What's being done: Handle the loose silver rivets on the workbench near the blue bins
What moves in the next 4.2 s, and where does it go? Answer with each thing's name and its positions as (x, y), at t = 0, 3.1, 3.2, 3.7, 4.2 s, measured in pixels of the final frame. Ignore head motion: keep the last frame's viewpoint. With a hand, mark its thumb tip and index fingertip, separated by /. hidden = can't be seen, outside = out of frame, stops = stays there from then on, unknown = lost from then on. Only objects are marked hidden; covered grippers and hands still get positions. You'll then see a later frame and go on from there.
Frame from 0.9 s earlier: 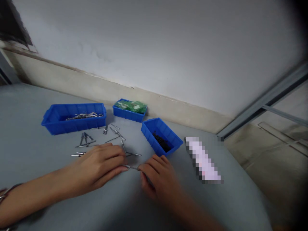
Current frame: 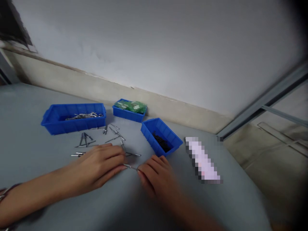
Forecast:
silver rivet: (130, 167) (94, 156) stops
left hand: (126, 165)/(127, 166) (88, 112)/(83, 115) (88, 112)/(83, 115) (94, 112)/(92, 114) (95, 113)/(94, 114)
right hand: (139, 171)/(139, 175) (203, 145)/(200, 141) (203, 145)/(199, 141) (194, 143)/(190, 140) (193, 142)/(189, 139)

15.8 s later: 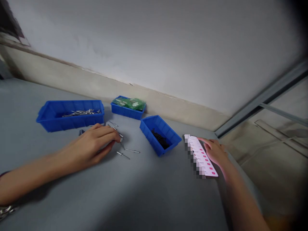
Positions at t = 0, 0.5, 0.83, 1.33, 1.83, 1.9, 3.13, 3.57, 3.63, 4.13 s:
left hand: (111, 141)/(120, 143) (111, 141)/(119, 144) (111, 142)/(119, 145) (111, 143)/(119, 146) (112, 143)/(121, 144) (111, 143)/(120, 144) (112, 143)/(120, 145) (111, 142)/(120, 144) (111, 143)/(120, 144) (120, 163)/(125, 165)

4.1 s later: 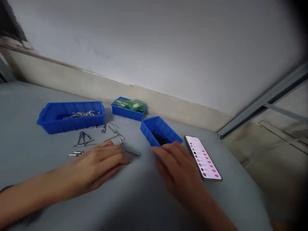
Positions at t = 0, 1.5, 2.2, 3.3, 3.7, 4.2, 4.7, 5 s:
silver rivet: (127, 160) (126, 176) (129, 173) (130, 173) (130, 174) (130, 176) (131, 178) (132, 178)
left hand: (120, 167)/(125, 168) (127, 176)/(132, 174) (123, 168)/(127, 170) (123, 168)/(126, 170) unknown
right hand: (162, 155)/(156, 149) (134, 175)/(135, 182) (140, 174)/(138, 181) (137, 173)/(137, 176) (137, 173)/(139, 179) (134, 179)/(138, 183) stops

